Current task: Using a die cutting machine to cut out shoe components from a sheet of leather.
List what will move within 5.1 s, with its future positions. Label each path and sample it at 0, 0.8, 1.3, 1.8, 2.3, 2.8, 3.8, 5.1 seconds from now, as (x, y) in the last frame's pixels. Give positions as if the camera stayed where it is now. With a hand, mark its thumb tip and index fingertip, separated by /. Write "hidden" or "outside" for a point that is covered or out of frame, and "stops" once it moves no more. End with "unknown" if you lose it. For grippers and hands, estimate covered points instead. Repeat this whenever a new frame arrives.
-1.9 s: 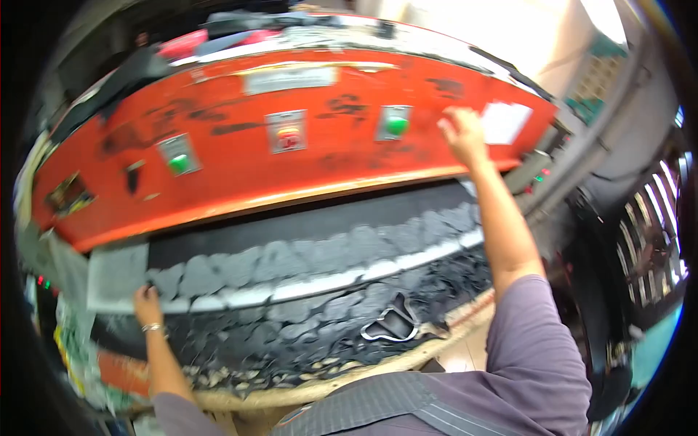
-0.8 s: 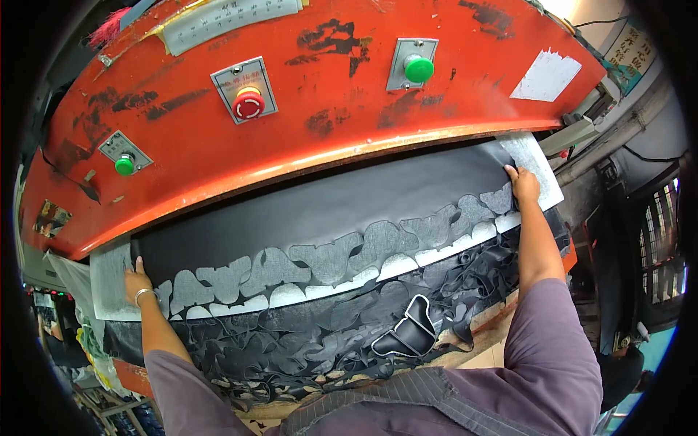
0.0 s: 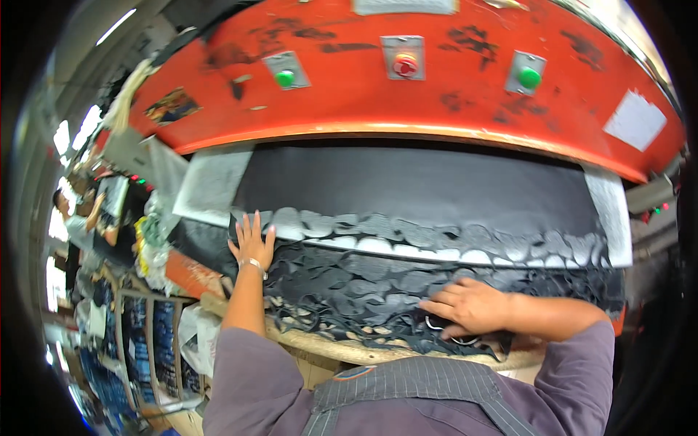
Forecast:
metal cutting die: (449, 325) (354, 253) (257, 195) (263, 192) (251, 195) (250, 199) (249, 208) (287, 188)
black leather sheet: (420, 207) (369, 199) (377, 214) stops
sliding tray with white cutting board: (398, 251) (398, 251) (398, 251) (398, 251) (398, 251) (398, 251) (336, 235) (346, 240)
left hand: (272, 231)/(253, 216) (241, 196)/(241, 182) (250, 202)/(238, 180) (249, 202)/(242, 179) (237, 199)/(228, 181) (269, 171)/(274, 183) (252, 311)/(251, 312) (274, 208)/(266, 183)
right hand: (447, 333)/(427, 302) (344, 296)/(360, 231) (262, 219)/(263, 176) (268, 216)/(278, 190) (269, 231)/(275, 188) (591, 146)/(624, 168) (245, 206)/(248, 203) (317, 210)/(315, 184)

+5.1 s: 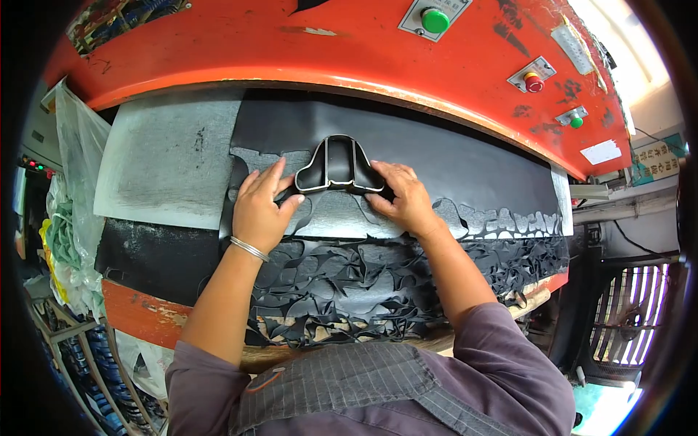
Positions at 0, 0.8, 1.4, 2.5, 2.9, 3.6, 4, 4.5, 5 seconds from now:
metal cutting die: (340, 169) hidden hidden (372, 146) (388, 164) (374, 178) (374, 178) (380, 182) (389, 187)
sliding tray with white cutting board: (354, 231) (354, 231) (358, 212) (367, 222) (367, 222) (367, 222) (367, 222) (385, 213) (387, 224)
left hand: (300, 198)/(283, 158) (442, 163)/(446, 156) (316, 361)/(302, 361) (327, 198)/(320, 159) (352, 188)/(338, 142) (336, 184)/(326, 150) (460, 162)/(437, 176) (399, 349)/(391, 350) (394, 351)/(385, 347)
right hand: (370, 198)/(373, 163) (606, 177)/(609, 174) (521, 233)/(527, 212) (399, 142)/(401, 148) (393, 204)/(415, 172) (437, 196)/(468, 154) (602, 173)/(619, 180) (423, 354)/(414, 341) (368, 173)/(362, 164)

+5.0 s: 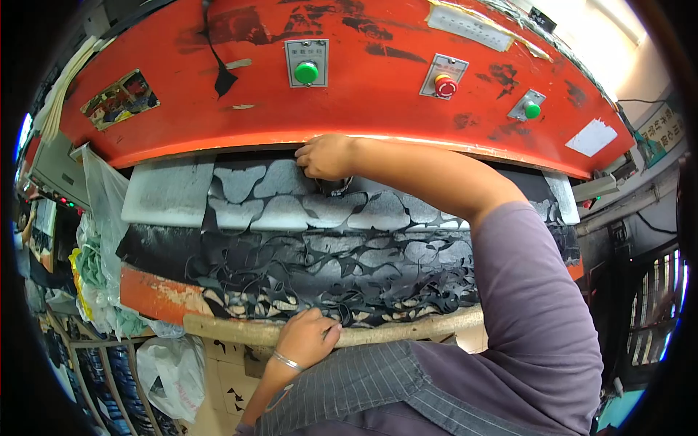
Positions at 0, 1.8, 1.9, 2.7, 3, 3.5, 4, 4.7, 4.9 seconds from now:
metal cutting die: (333, 183) (406, 184) (406, 184) (406, 184) (406, 184) (424, 151) (501, 240) (480, 307) (450, 291)
sliding tray with white cutting board: (354, 223) (393, 226) (393, 226) (376, 225) (373, 218) (391, 224) stops
stack of black leather cutouts: hidden hidden hidden hidden hidden hidden hidden (411, 321) (356, 358)
left hand: (337, 328)/(332, 326) (318, 113)/(310, 115) (313, 104)/(304, 112) (371, 342)/(362, 333) (362, 329)/(352, 324) (353, 181)/(367, 190) (494, 261)/(494, 264) (398, 327)/(403, 306) (345, 368)/(343, 353)
right hand: (310, 172)/(308, 167) (539, 115)/(560, 110) (538, 111)/(560, 107) (387, 345)/(389, 331) (379, 243)/(384, 214) (367, 170)/(378, 128) (459, 229)/(469, 198) (441, 307)/(425, 282) (445, 266)/(430, 259)

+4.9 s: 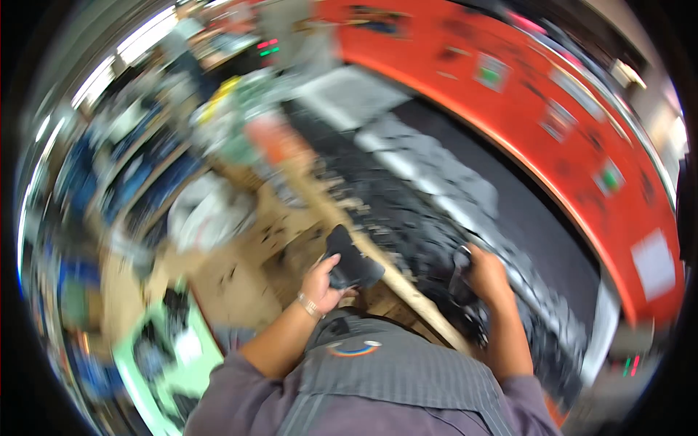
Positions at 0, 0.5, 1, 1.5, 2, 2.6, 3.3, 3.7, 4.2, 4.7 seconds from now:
metal cutting die: (464, 278) (456, 262) (449, 248) (508, 194) (520, 189) (513, 201) (509, 198) (506, 200) (503, 203) (501, 206)
sliding tray with white cutting board: (447, 207) (447, 207) (447, 207) (447, 207) (447, 207) (447, 207) (447, 207) (447, 207) (460, 222) (464, 222)
stack of black leather cutouts: (351, 262) (219, 357) hidden hidden hidden hidden hidden hidden hidden hidden
left hand: (337, 257)/(348, 250) (213, 362)/(219, 361) (212, 190)/(210, 194) (488, 188)/(489, 176) (480, 228)/(491, 214) (483, 202)/(487, 176) (474, 165)/(474, 151) (460, 111)/(450, 121) (420, 301)/(428, 282) (463, 262)/(461, 253)
right hand: (473, 269)/(467, 254) (513, 270)/(508, 249) (439, 278)/(458, 243) (495, 212)/(515, 193) (505, 208)/(526, 189) (495, 220)/(523, 210) (524, 213)/(556, 207) (585, 217)/(617, 221) (429, 313)/(443, 297) (495, 196)/(493, 193)

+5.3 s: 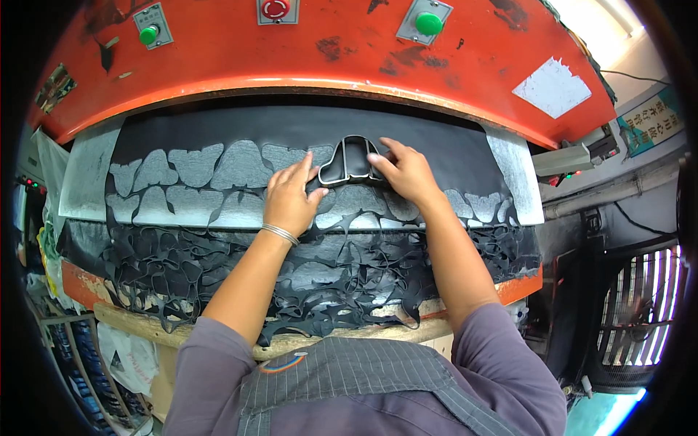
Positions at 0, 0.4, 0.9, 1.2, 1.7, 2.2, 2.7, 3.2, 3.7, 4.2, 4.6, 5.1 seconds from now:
metal cutting die: (351, 163) (357, 164) (353, 175) (356, 174) (361, 173) (366, 171) (380, 137) (401, 166) (405, 166) (407, 186) stops
sliding tray with white cutting board: (300, 221) (300, 221) (300, 221) (300, 221) (293, 210) (284, 216) (311, 215) (311, 215) (311, 215) (311, 215) (291, 232) (307, 219)
left hand: (324, 192)/(308, 152) (320, 188)/(306, 155) (238, 146)/(226, 132) (110, 129)/(114, 140) (334, 355)/(321, 334) (366, 313)/(355, 300) (349, 247)/(346, 218) (367, 189)/(349, 149) (371, 190)/(359, 147) (109, 104)/(114, 120) (380, 346)/(374, 337) (401, 350)/(389, 342)
right hand: (371, 165)/(383, 153) (385, 194)/(390, 164) (400, 176)/(430, 134) (442, 128)/(463, 126) (346, 344)/(348, 327) (344, 206)/(337, 196) (406, 125)/(407, 121) (406, 200)/(422, 168) (408, 202)/(424, 171) (447, 106)/(475, 98) (422, 360)/(428, 335) (440, 343)/(439, 328)

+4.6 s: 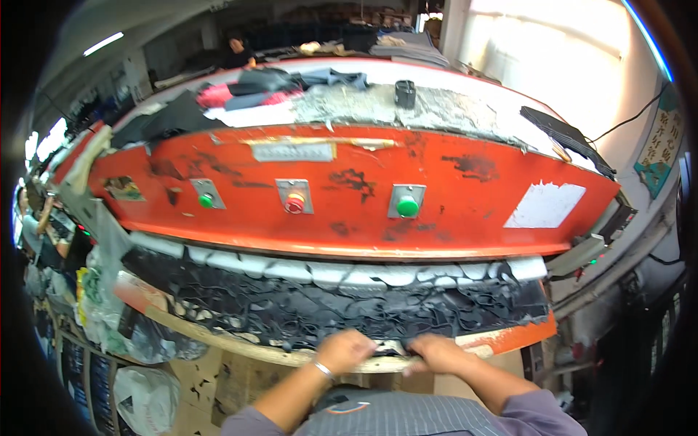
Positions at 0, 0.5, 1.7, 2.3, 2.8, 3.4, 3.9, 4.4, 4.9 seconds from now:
metal cutting die: (405, 246) (405, 246) (441, 238) (435, 238) (425, 254) (420, 244) (418, 238) (455, 233) (460, 234)
sliding tray with white cutting board: (327, 281) (340, 272) (347, 275) (347, 275) (347, 275) (353, 262) (356, 268) (378, 274) (378, 274)
left hand: (373, 348)/(371, 345) (392, 360)/(384, 354) (419, 258)/(409, 233) (415, 257)/(410, 236) (226, 190)/(207, 175) (377, 346)/(372, 344) (371, 333)/(361, 337) (432, 240)/(428, 226) (437, 247)/(434, 221)
right hand: (408, 369)/(415, 352) (424, 358)/(425, 349) (454, 258)/(458, 236) (452, 260)/(457, 237) (408, 203)/(422, 187) (395, 358)/(398, 342) (415, 236)/(415, 235) (467, 230)/(471, 235) (466, 256)/(474, 233)

